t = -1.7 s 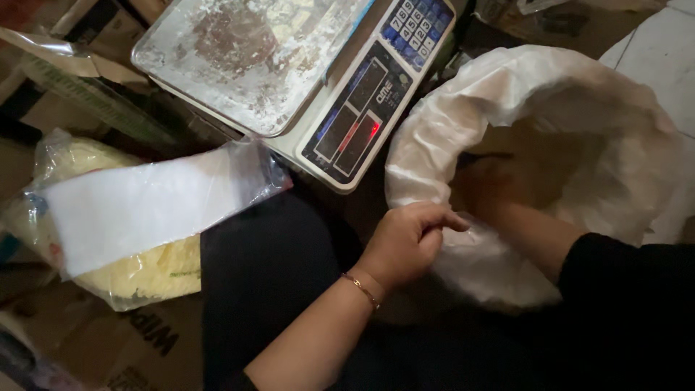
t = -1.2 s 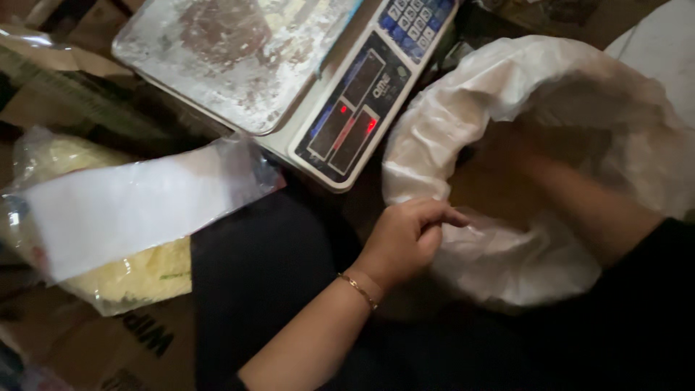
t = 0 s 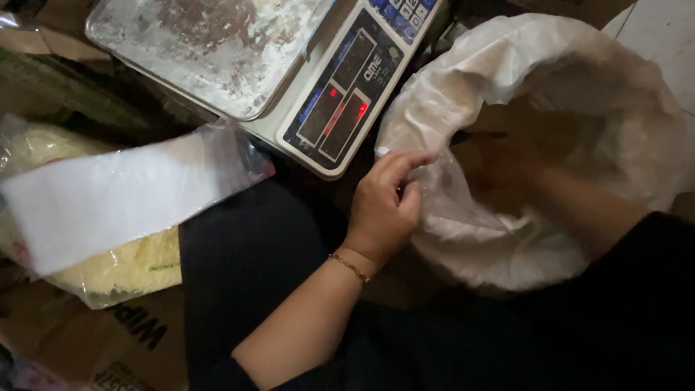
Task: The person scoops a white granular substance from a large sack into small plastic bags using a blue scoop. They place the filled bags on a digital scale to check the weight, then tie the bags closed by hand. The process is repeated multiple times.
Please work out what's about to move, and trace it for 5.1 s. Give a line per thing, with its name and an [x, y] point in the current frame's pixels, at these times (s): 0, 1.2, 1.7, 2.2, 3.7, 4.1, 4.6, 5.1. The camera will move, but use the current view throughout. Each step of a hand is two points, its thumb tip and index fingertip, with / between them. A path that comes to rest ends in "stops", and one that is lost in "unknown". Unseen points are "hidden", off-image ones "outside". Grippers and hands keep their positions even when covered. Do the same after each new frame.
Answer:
small clear plastic bag: [447, 190] [490, 161] [488, 178] [485, 177] [478, 172] [475, 179] [483, 164] [466, 171]
clear plastic scooping cup: hidden [631, 171] [636, 168] [619, 146] [576, 156] [656, 173] [655, 139] hidden
left hand: [411, 183]/[431, 154] [488, 156]/[500, 131] [516, 160]/[518, 139] [509, 162]/[507, 131] [483, 170]/[499, 135] [498, 166]/[508, 138] [499, 169]/[508, 147] [532, 142]/[543, 121]
right hand: [465, 182]/[461, 178] [694, 230]/[681, 148] [665, 215]/outside [655, 190]/outside [612, 197]/[607, 126] outside outside [517, 203]/[518, 166]

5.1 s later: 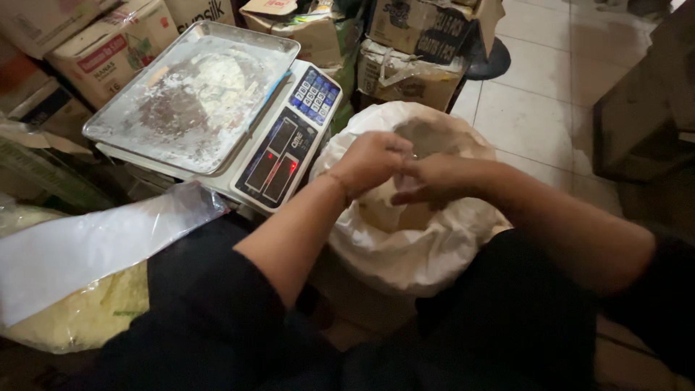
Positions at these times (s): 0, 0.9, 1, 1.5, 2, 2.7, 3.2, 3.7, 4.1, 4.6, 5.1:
small clear plastic bag: [386, 202] [419, 129] [419, 134] [226, 63] [221, 92] [221, 104] stops
left hand: [402, 162]/[408, 152] [380, 148]/[394, 164] [384, 152]/[386, 154] [251, 106]/[219, 60] [221, 127]/[205, 84] [262, 109]/[231, 75] [394, 224]/[390, 215] [373, 212]/[373, 180] [353, 196]/[348, 164] stops
right hand: [404, 199]/[404, 182] [432, 67]/[440, 98] [408, 64]/[418, 93] [242, 9]/[260, 38] [251, 59]/[256, 85] [345, 100]/[347, 104] [400, 192]/[396, 193] [408, 187]/[409, 188] [378, 182]/[381, 183] [377, 187]/[381, 189] [394, 204]/[398, 208]

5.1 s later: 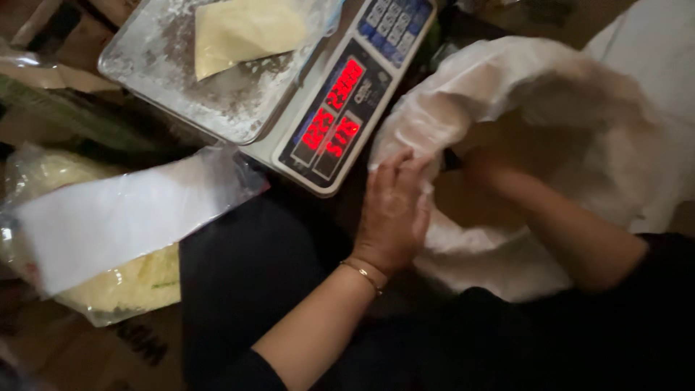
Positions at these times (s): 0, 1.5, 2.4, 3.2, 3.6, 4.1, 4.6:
blue plastic scoop: [452, 160] [327, 14] [441, 10] [422, 48] [362, 4] [321, 8] [411, 18]
left hand: [425, 198]/[424, 153] [421, 215]/[408, 177] [410, 204]/[403, 176] [414, 210]/[411, 186] [410, 207]/[407, 182] [407, 204]/[401, 175] [409, 205]/[405, 180]
right hand: [464, 172]/[468, 177] outside/[405, 12] [528, 2]/[512, 19] [503, 44]/[490, 54] outside outside [498, 18]/[485, 32]

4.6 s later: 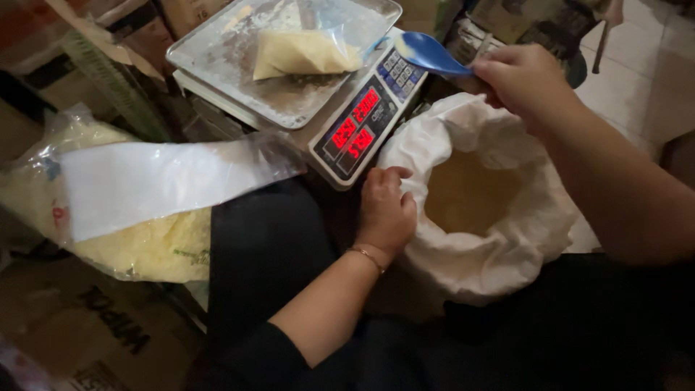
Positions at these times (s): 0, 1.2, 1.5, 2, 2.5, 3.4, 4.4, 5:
small clear plastic bag: [304, 53] [304, 53] [304, 53] [304, 53] [304, 53] [304, 53] [284, 50] [303, 19]
blue plastic scoop: [429, 53] [481, 196] [496, 185] [490, 118] [391, 41] [475, 87] [446, 214] [446, 214]
left hand: [408, 195]/[407, 174] [405, 209]/[408, 187] [405, 209]/[408, 186] [407, 201]/[408, 177] [404, 195]/[403, 169] [404, 191]/[406, 170] [370, 64]/[373, 58] outside
right hand: [480, 66]/[470, 75] [505, 218]/[505, 213] [524, 202]/[522, 199] [526, 134]/[526, 135] [431, 32]/[435, 32] [522, 105]/[514, 111] [486, 233]/[487, 218] [477, 222]/[474, 216]

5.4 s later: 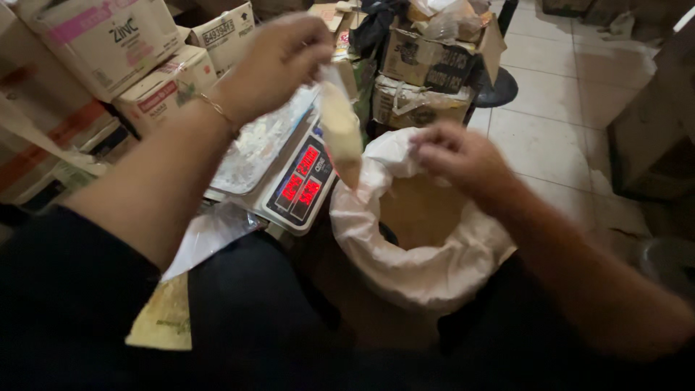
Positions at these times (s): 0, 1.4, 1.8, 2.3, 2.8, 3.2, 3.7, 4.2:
small clear plastic bag: [340, 128] [409, 250] [438, 231] [402, 273] [417, 263] [411, 273] hidden hidden
left hand: [326, 54]/[326, 53] [405, 226]/[400, 212] [442, 213]/[437, 203] [421, 266]/[424, 250] [436, 221]/[440, 230] [430, 194]/[437, 209] [426, 212]/[435, 207] [418, 232]/[406, 227]
right hand: [423, 156]/[415, 149] [428, 230]/[432, 226] [433, 235]/[432, 197] [396, 234]/[397, 229] [443, 196]/[436, 189] [409, 252]/[395, 222] [404, 228]/[406, 219] [399, 235]/[399, 232]

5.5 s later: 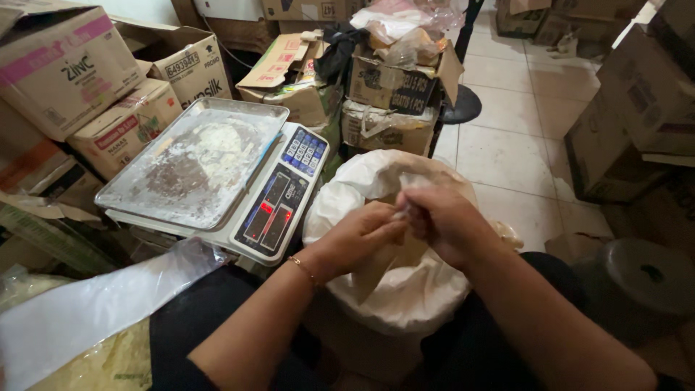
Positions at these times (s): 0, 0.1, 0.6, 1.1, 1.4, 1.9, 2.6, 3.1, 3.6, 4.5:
small clear plastic bag: [376, 261] [383, 259] [367, 269] [393, 195] [540, 99] [380, 245] [380, 259] [390, 262] stops
left hand: [400, 225]/[399, 236] [401, 221]/[398, 234] [386, 238]/[386, 238] [389, 169]/[391, 166] [428, 103]/[435, 102] [371, 198]/[374, 200] [374, 246]/[376, 244] [390, 250]/[385, 246] [390, 246]/[386, 238] [387, 244]/[398, 250]
right hand: [408, 192]/[404, 208] [417, 192]/[412, 203] [399, 230]/[409, 237] [410, 185]/[414, 201] [428, 154]/[418, 169] [392, 204]/[395, 203] [379, 255]/[384, 240] [395, 254]/[395, 246] [399, 248]/[400, 244] [393, 240]/[405, 234]

